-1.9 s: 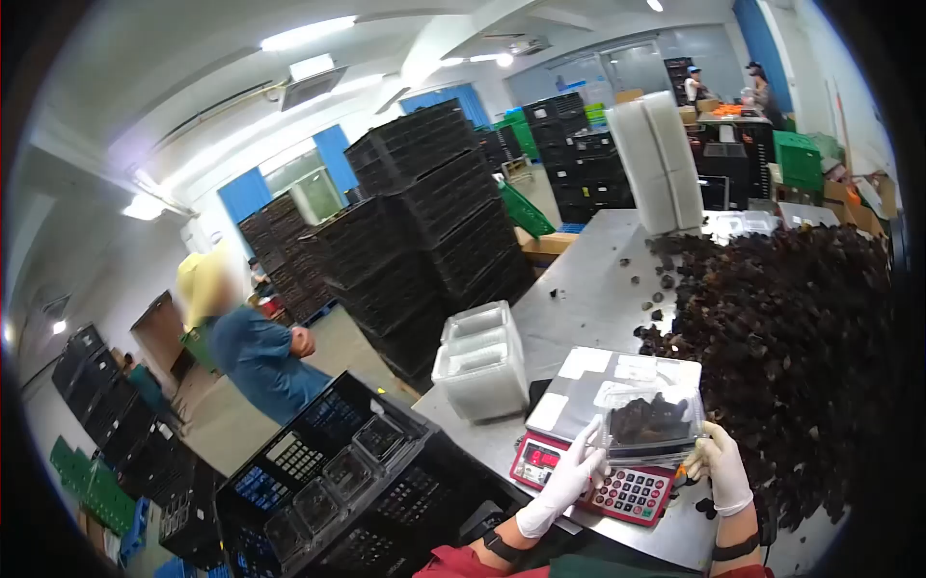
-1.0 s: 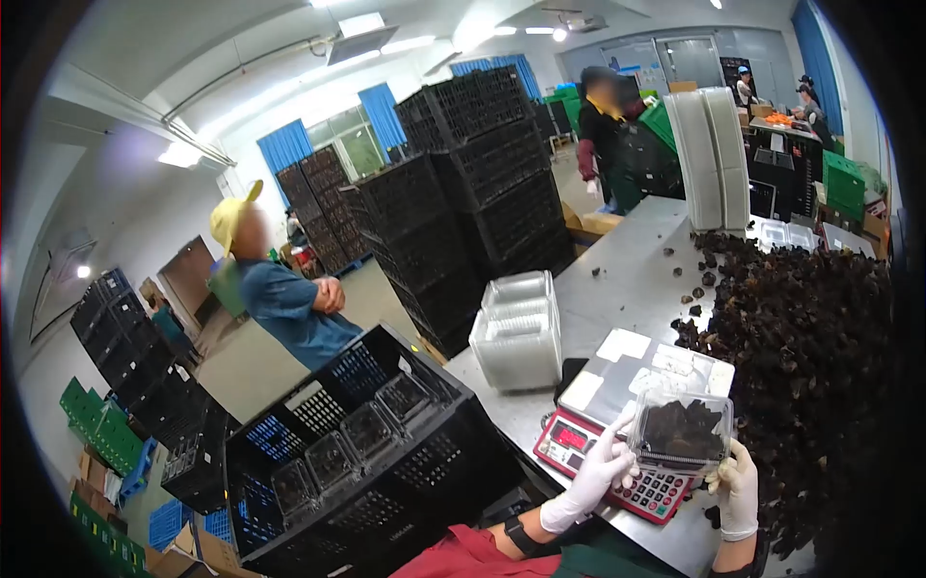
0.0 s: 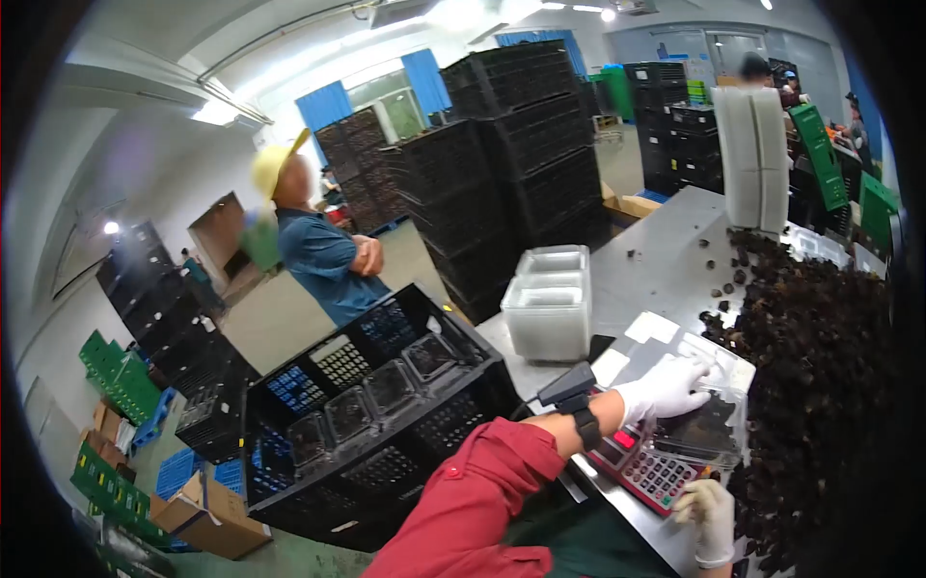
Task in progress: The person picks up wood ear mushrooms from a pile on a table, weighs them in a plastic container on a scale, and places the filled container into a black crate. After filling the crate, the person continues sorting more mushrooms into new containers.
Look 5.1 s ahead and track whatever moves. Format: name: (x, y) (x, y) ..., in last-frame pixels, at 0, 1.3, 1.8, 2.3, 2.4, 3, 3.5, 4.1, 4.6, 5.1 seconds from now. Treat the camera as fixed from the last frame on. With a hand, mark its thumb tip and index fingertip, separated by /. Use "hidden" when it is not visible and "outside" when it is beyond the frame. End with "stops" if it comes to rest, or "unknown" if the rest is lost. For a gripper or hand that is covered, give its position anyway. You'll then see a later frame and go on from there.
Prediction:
clear plastic clamshell container: (700, 419) (323, 432) (414, 353) (442, 339) stops
clear plastic clamshell container: hidden hidden hidden hidden hidden (552, 275) (560, 273) (672, 360) (661, 365) (661, 365)
left hand: (700, 394)/(707, 366) (302, 418)/(300, 410) (383, 355)/(387, 362) (446, 283)/(444, 261) (494, 270)/(497, 250) (548, 309)/(549, 303) (547, 291)/(539, 279) (650, 398)/(661, 390) (656, 519)/(680, 520) (661, 551)/(684, 554)
right hand: (701, 483)/(687, 490) (636, 455)/(625, 463) (628, 478)/(623, 475) (633, 516)/(628, 509) (629, 514)/(625, 509) (638, 523)/(639, 516) (647, 539)/(648, 533) (695, 545)/(693, 536) (744, 488)/(776, 454) (754, 498)/(763, 498)

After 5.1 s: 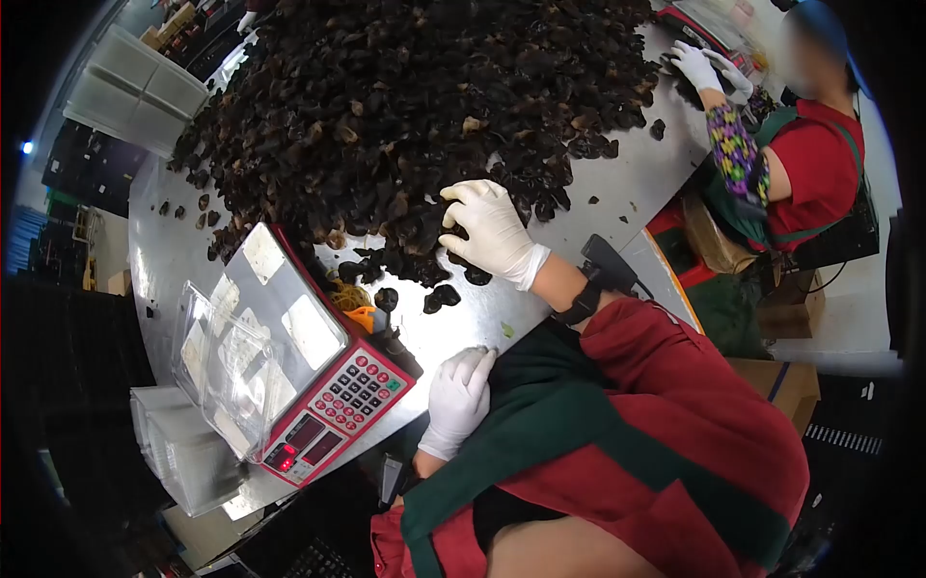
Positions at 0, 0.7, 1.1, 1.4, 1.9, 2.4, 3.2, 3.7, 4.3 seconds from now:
single wood ear mushroom: (454, 225) (464, 206) (460, 316) (462, 348) (471, 339) (483, 324) hidden hidden hidden
handful of wood ear mushrooms: hidden hidden hidden hidden hidden hidden hidden (402, 235) (439, 170)
left hand: (478, 376)/(491, 351) (473, 376)/(491, 353) (469, 351)/(441, 323) (475, 351)/(455, 336) (477, 352)/(442, 318) (479, 355)/(435, 315) (470, 349)/(470, 327) (467, 348)/(474, 328) (328, 412)/(319, 387)
right hand: (445, 240)/(452, 226) (471, 202)/(472, 204) (454, 301)/(458, 303) (472, 346)/(468, 339) (474, 334)/(469, 325) (484, 327)/(479, 320) (455, 241)/(433, 179) (399, 257)/(377, 221) (420, 137)/(398, 140)

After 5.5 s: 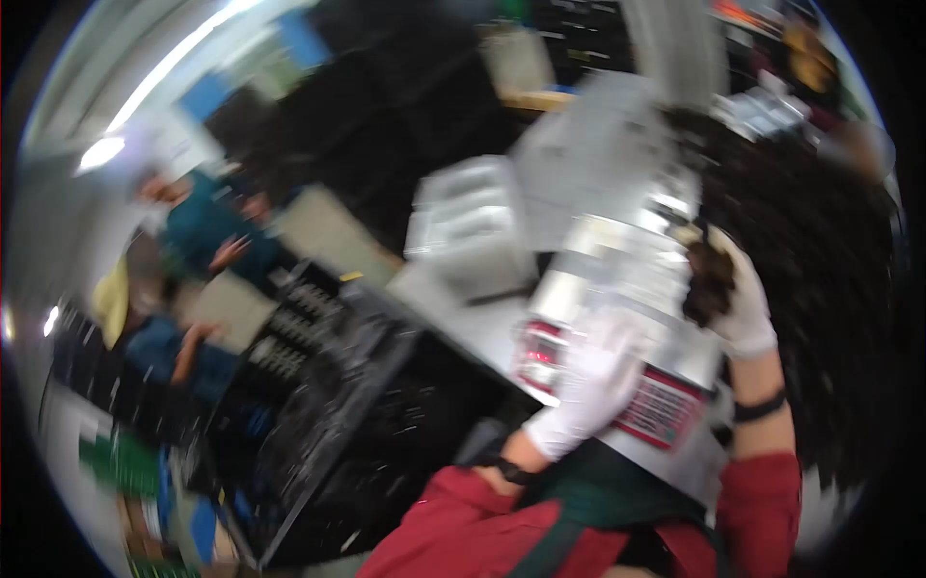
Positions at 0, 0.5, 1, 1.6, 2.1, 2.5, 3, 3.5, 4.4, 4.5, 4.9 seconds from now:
clear plastic clamshell container: (629, 296) (609, 282) (626, 293) stops
handful of wood ear mushrooms: (706, 282) (638, 298) (634, 298) (629, 297) (630, 310) stops
left hand: (634, 357)/(636, 329) (615, 362)/(614, 338) (462, 473)/(429, 423) (473, 460)/(468, 432) (393, 394)/(372, 384) (394, 395)/(378, 388) (398, 411)/(379, 400) (410, 429)/(387, 410) (670, 499)/(674, 499) (672, 494)/(675, 495) (726, 464)/(747, 451)
right hand: (714, 226)/(684, 237) (617, 316)/(620, 297) (626, 328)/(617, 290) (555, 369)/(541, 346) (385, 414)/(371, 372) (387, 413)/(387, 382) (395, 429)/(391, 396) (593, 367)/(604, 316) (743, 460)/(778, 433) (746, 449)/(775, 422) (762, 429)/(770, 426)

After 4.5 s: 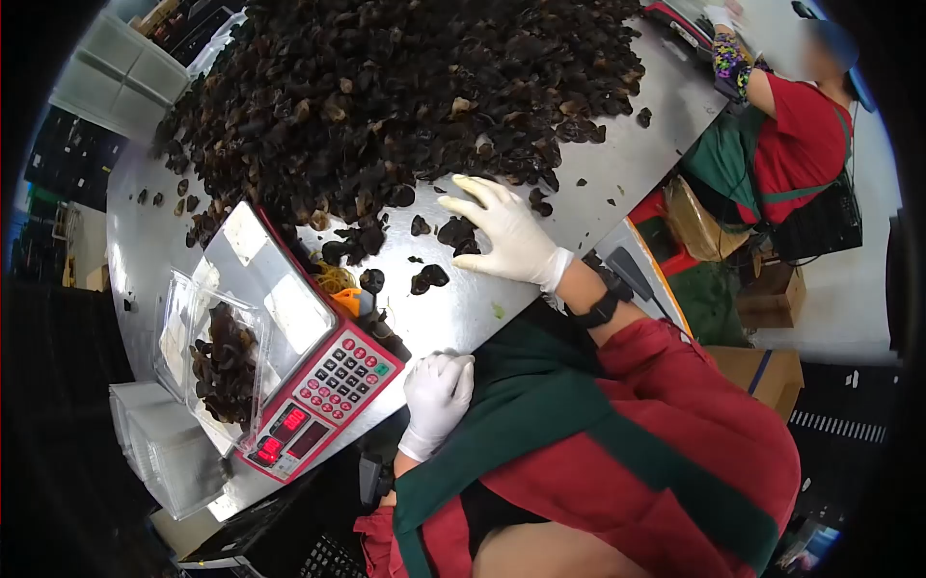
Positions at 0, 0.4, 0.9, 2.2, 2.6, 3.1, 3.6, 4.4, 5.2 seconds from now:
clear plastic clamshell container: (217, 358) (217, 358) (217, 358) (217, 358) (218, 359) (230, 346) (230, 340) (230, 332) (235, 342)
handful of wood ear mushrooms: (459, 234) (458, 218) (373, 196) (356, 163) (201, 362) (206, 331) hidden hidden hidden
small handful of wood ear mushrooms: hidden hidden hidden hidden hidden hidden hidden (563, 190) (517, 137)
left hand: (467, 364)/(469, 362) (455, 300)/(452, 267) (479, 314)/(481, 299) (458, 351)/(462, 328) (223, 416)/(177, 391) (228, 422)/(180, 394) (227, 399)/(205, 390) (219, 400)/(176, 385) (474, 348)/(486, 323)
right hand: (459, 255)/(448, 205) (449, 222)/(452, 210) (375, 199)/(348, 173) (337, 154)/(334, 151) (206, 378)/(192, 370) (200, 311)/(171, 310) (220, 299)/(204, 304) (557, 210)/(563, 161) (496, 128)/(501, 121)

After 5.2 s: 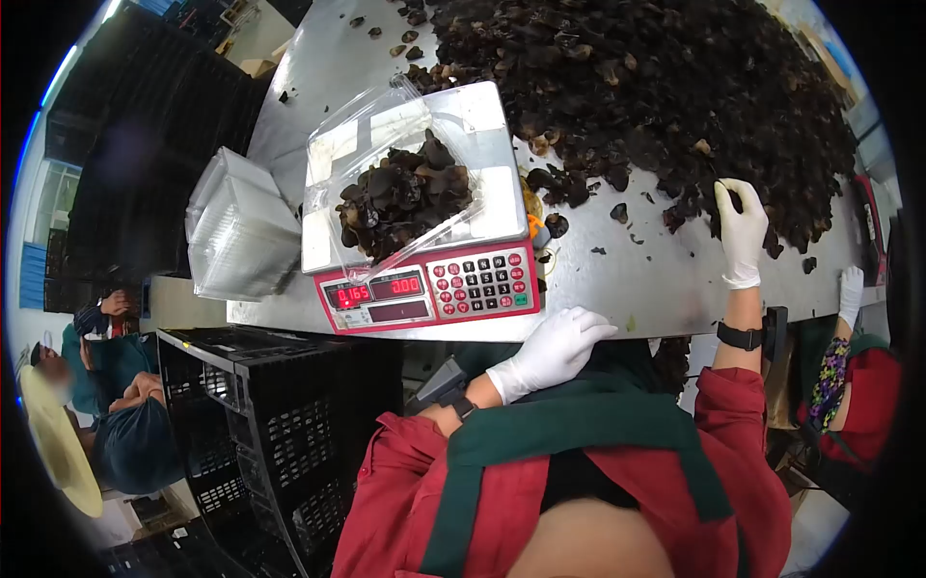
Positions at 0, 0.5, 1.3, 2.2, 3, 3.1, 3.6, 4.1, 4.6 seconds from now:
clear plastic clamshell container: (402, 188) (402, 188) (390, 191) (398, 189) (400, 213) (399, 211) (422, 242) (335, 467) (239, 435)
small handful of wood ear mushrooms: (728, 205) (633, 189) (400, 153) hidden hidden hidden hidden hidden hidden
single wood ear mushroom: hidden hidden hidden (613, 210) hidden hidden hidden (484, 354) (580, 284)
left hand: (585, 342)/(611, 329) (590, 342)/(613, 333) (388, 242)/(349, 190) (276, 183)/(258, 165) (360, 296)/(337, 256) (364, 296)/(333, 254) (402, 330)/(344, 286) (315, 522)/(276, 434) (237, 449)/(249, 455)
right hand: (718, 185)/(724, 183) (622, 157)/(610, 162) (363, 143)/(382, 138) (598, 169)/(578, 176) (474, 177)/(466, 170) (476, 186)/(460, 181) (526, 232)/(510, 205) (426, 341)/(411, 316) (541, 253)/(520, 256)

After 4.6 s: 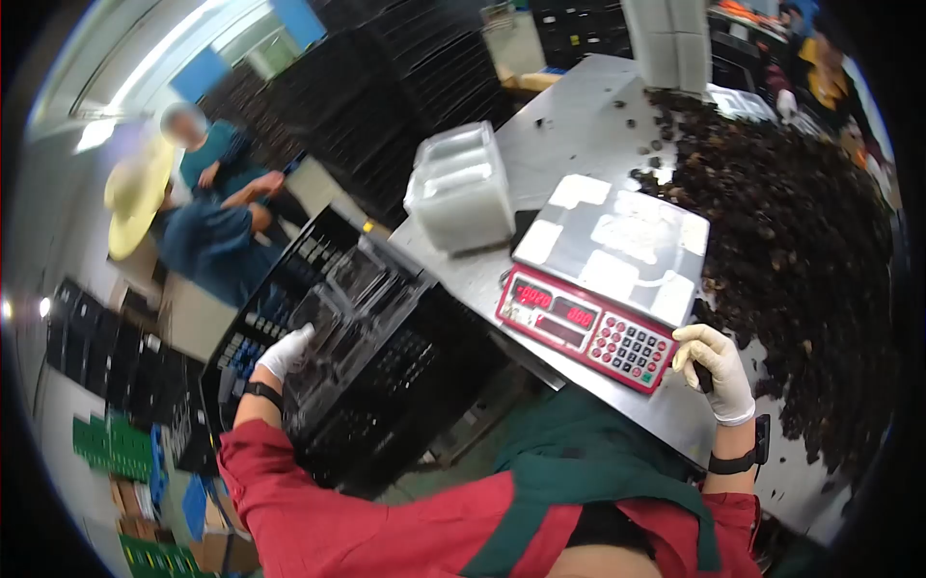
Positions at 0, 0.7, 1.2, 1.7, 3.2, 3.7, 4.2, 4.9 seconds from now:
clear plastic clamshell container: hidden (473, 172) (601, 189) (648, 251) (648, 251) (642, 249) (645, 256) (651, 257)
single wood ear mushroom: (702, 376) (749, 472) hidden hidden hidden hidden hidden hidden
handful of wood ear mushrooms: hidden hidden (803, 410) (794, 413) (780, 358) (803, 345) (722, 242) (650, 273)
left hand: (316, 327)/(311, 341) (436, 191)/(432, 178) (603, 260)/(613, 249) (705, 364)/(721, 345) (671, 443)/(694, 443) (614, 303)/(624, 287) (615, 312)/(628, 299) (611, 305)/(621, 291)
right hand: (694, 340)/(676, 339) (762, 447)/(754, 436) (804, 418)/(823, 406) (805, 402)/(806, 403) (779, 354)/(794, 342) (823, 318)/(812, 310) (734, 204)/(722, 205) (792, 382)/(814, 372)

